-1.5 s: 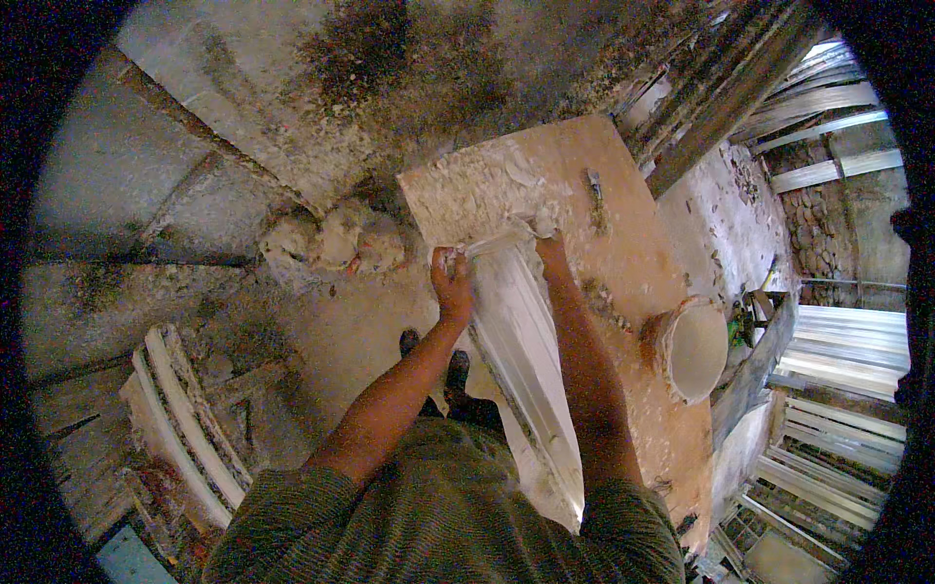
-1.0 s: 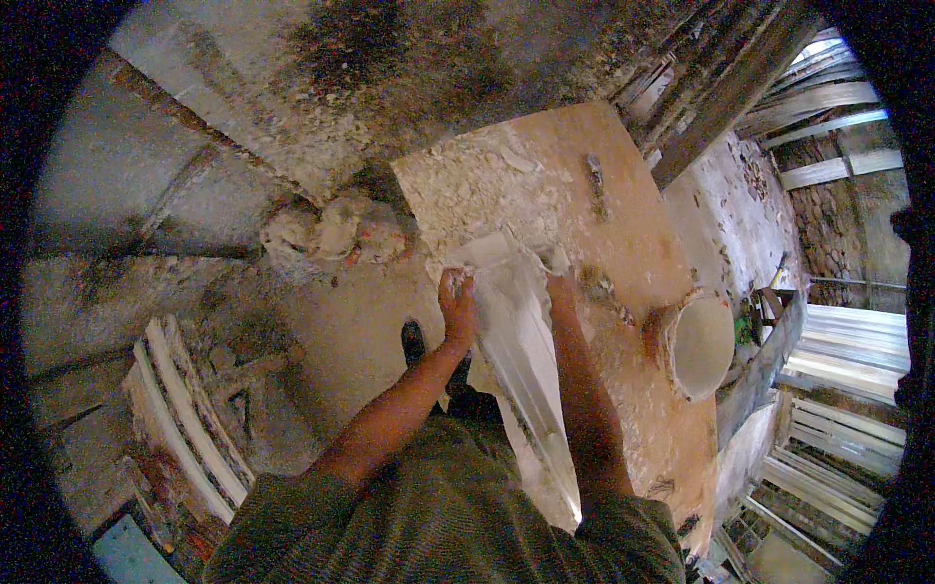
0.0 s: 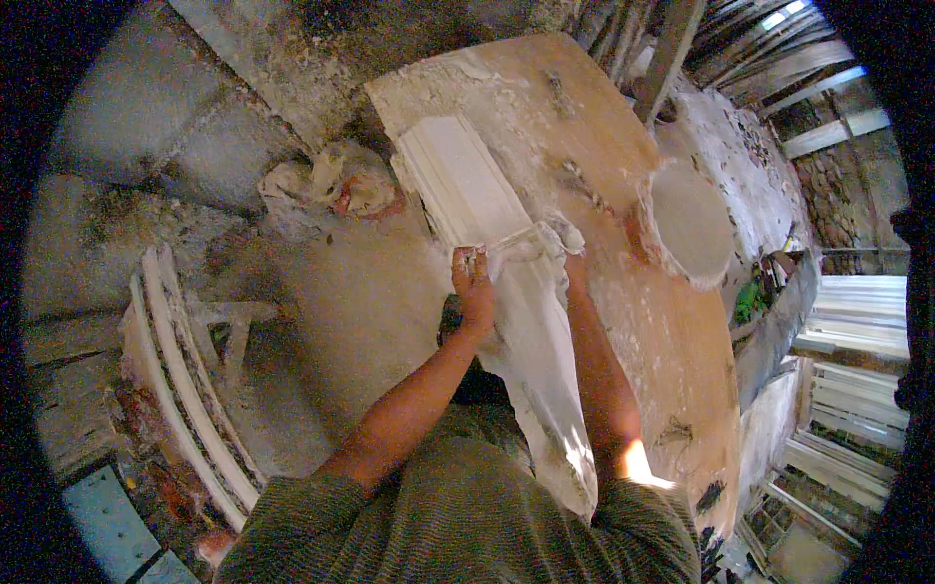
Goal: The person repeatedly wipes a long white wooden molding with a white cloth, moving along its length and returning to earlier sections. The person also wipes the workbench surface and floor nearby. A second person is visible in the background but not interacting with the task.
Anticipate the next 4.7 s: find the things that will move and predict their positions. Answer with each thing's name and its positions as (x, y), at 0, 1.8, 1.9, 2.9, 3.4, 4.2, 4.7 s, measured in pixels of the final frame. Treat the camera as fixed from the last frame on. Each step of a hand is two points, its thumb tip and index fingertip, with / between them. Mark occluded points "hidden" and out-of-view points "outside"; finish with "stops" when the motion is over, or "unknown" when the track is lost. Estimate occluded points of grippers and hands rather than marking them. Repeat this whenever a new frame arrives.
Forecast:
white plaster-covered wiping sheet: (514, 245) (651, 550) (651, 550) outside outside outside outside
left hand: (480, 251)/(477, 255) (631, 561)/(628, 558) (632, 564)/(629, 561) outside outside outside outside
right hand: (545, 232)/(550, 218) (663, 542)/(667, 533) (663, 542)/(668, 533) (673, 576)/(677, 570) outside outside outside

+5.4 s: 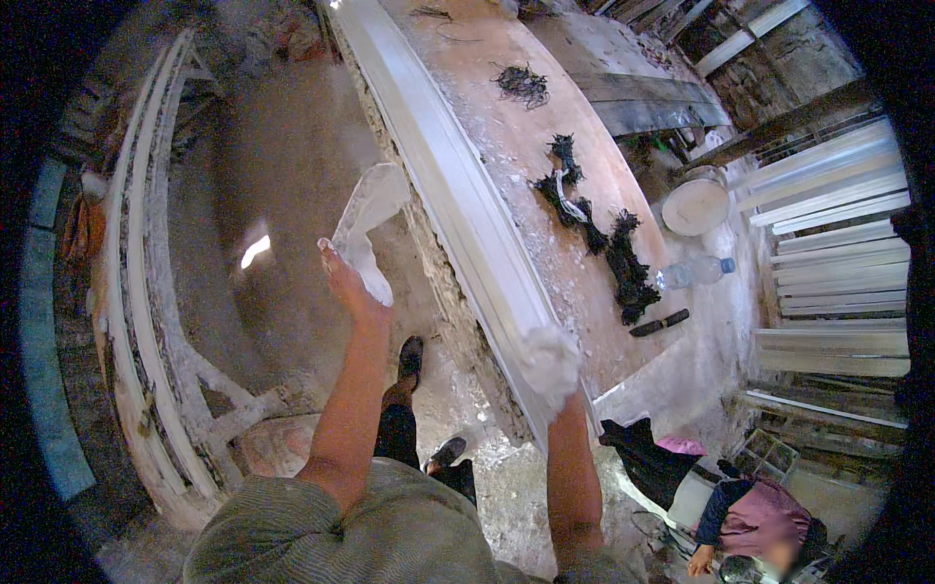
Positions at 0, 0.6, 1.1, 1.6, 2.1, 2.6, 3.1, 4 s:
white plaster-covered wiping sheet: (371, 201) (436, 166) (457, 166) (468, 185) (456, 164) (509, 261) (565, 384) (582, 448)
left hand: (324, 246)/(341, 230) (393, 186)/(395, 192) (422, 172)/(421, 183) (435, 186)/(432, 193) (423, 163)/(421, 171) (471, 263)/(468, 269) (532, 388)/(530, 394) (557, 440)/(555, 444)
right hand: (558, 345)/(541, 342) (488, 191)/(503, 193) (498, 175)/(506, 166) (496, 174)/(504, 166) (486, 155)/(491, 145) (538, 255)/(543, 242) (589, 375)/(594, 356) (586, 433)/(582, 423)

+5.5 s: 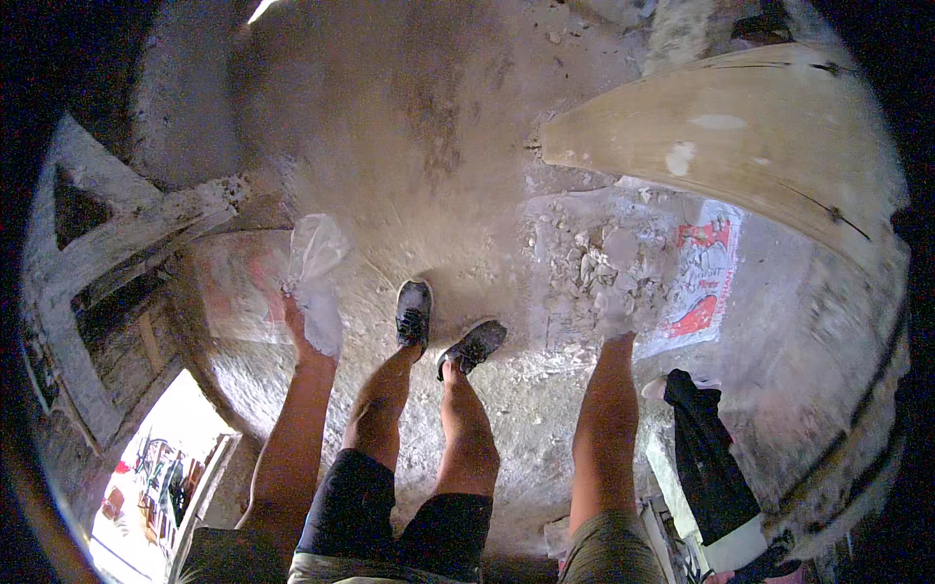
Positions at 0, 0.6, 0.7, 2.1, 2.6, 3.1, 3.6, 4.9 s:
white plaster-covered wiping sheet: (316, 248) (411, 224) (445, 221) (625, 259) (508, 275) (317, 298) hidden hidden
left hand: (287, 289)/(307, 275) (367, 255)/(388, 253) (395, 247)/(418, 249) (590, 234)/(571, 240) (461, 271)/(461, 277) (273, 361)/(294, 338) (40, 276)/(59, 253) unknown
right hand: (634, 303)/(625, 303) (654, 267)/(649, 271) (653, 264)/(649, 268) (602, 287)/(591, 287) (663, 272)/(659, 273) (635, 327)/(641, 325) (576, 125)/(578, 131) unknown

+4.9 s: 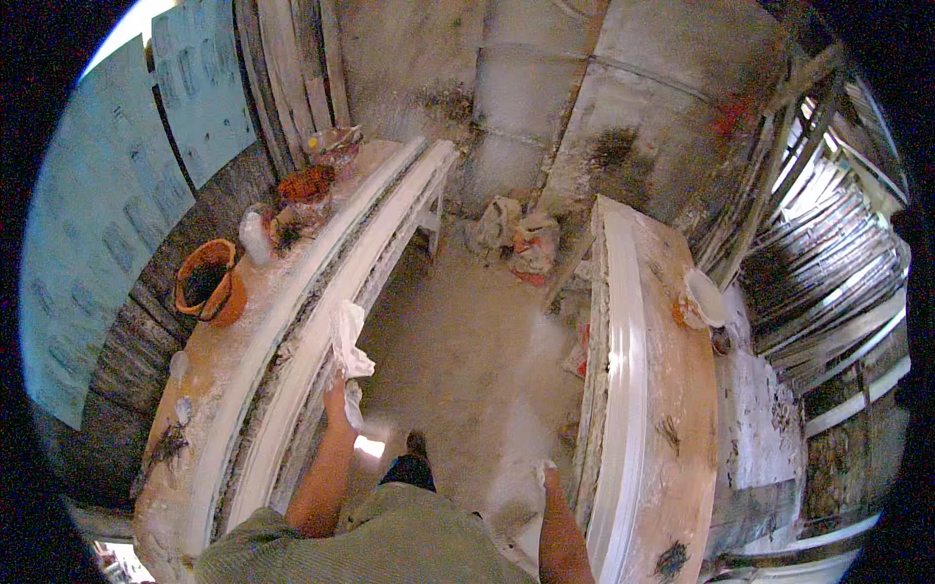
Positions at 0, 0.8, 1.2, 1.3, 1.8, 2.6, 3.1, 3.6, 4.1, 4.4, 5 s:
white plaster-covered wiping sheet: (349, 340) (382, 203) (364, 216) (365, 215) (364, 228) (366, 233) (258, 318) hidden hidden hidden hidden
left hand: (342, 370)/(343, 369) (384, 220)/(385, 225) (374, 227)/(371, 236) (375, 225)/(372, 232) (375, 241)/(371, 246) (363, 329)/(359, 333) (375, 434)/(368, 435) (403, 502)/(401, 509) (444, 530)/(438, 531) (479, 580)/(469, 580) outside
right hand: (534, 457)/(534, 457) (548, 341)/(547, 345) (479, 226)/(478, 228) (454, 202)/(452, 204) (391, 207)/(389, 206) (374, 195)/(370, 194) (274, 301)/(267, 304) (196, 417)/(194, 418) (188, 463)/(186, 463) (196, 497)/(195, 497) outside

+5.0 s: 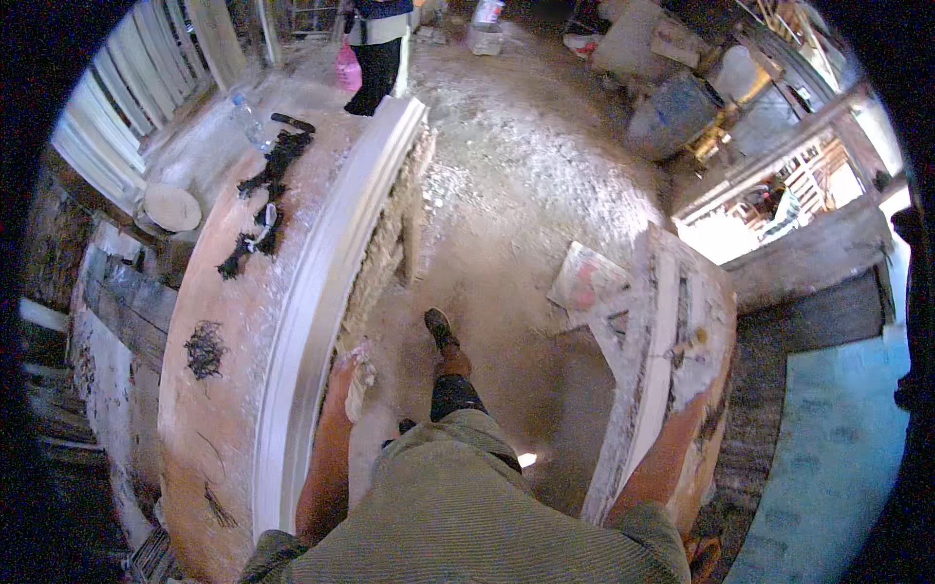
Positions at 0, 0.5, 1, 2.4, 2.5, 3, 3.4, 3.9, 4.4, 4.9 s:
left hand: (356, 354)/(366, 349) (314, 265)/(322, 264) (384, 168)/(382, 169) (259, 332)/(250, 339) (263, 326)/(251, 337) (268, 302)/(262, 306) (264, 306)/(259, 311) (271, 333)/(269, 338) (277, 341)/(273, 341) (273, 368)/(275, 365)
right hand: (699, 333)/(691, 327) (514, 135)/(503, 143) (438, 93)/(423, 102) (470, 131)/(473, 137) (470, 136)/(472, 138) (449, 111)/(450, 113) (426, 98)/(428, 102) (413, 79)/(414, 89) (385, 99)/(386, 99) (310, 250)/(308, 247)

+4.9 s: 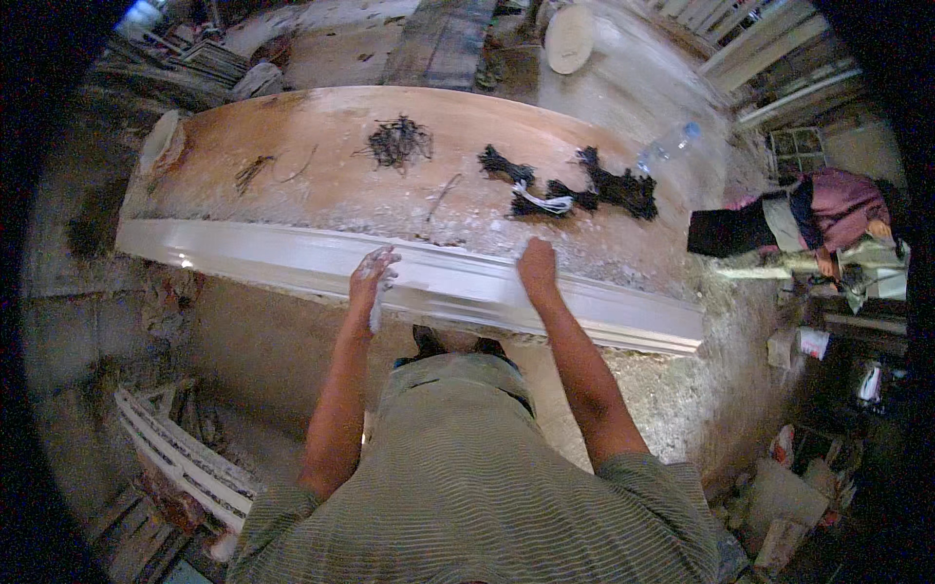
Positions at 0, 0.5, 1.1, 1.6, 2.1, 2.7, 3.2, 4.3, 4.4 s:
left hand: (385, 257)/(391, 251) (412, 199)/(433, 206) (430, 187)/(442, 180) (428, 206)/(441, 209) (451, 205)/(464, 206) (416, 234)/(416, 226) (353, 202)/(371, 188) (346, 178)/(358, 170) (333, 160)/(335, 152)
right hand: (527, 255)/(530, 251) (451, 206)/(449, 199) (570, 248)/(564, 229) (719, 301)/(725, 291) (711, 326)/(712, 322) (696, 319)/(696, 324) (604, 291)/(611, 292) (372, 243)/(374, 235) (427, 258)/(429, 250)

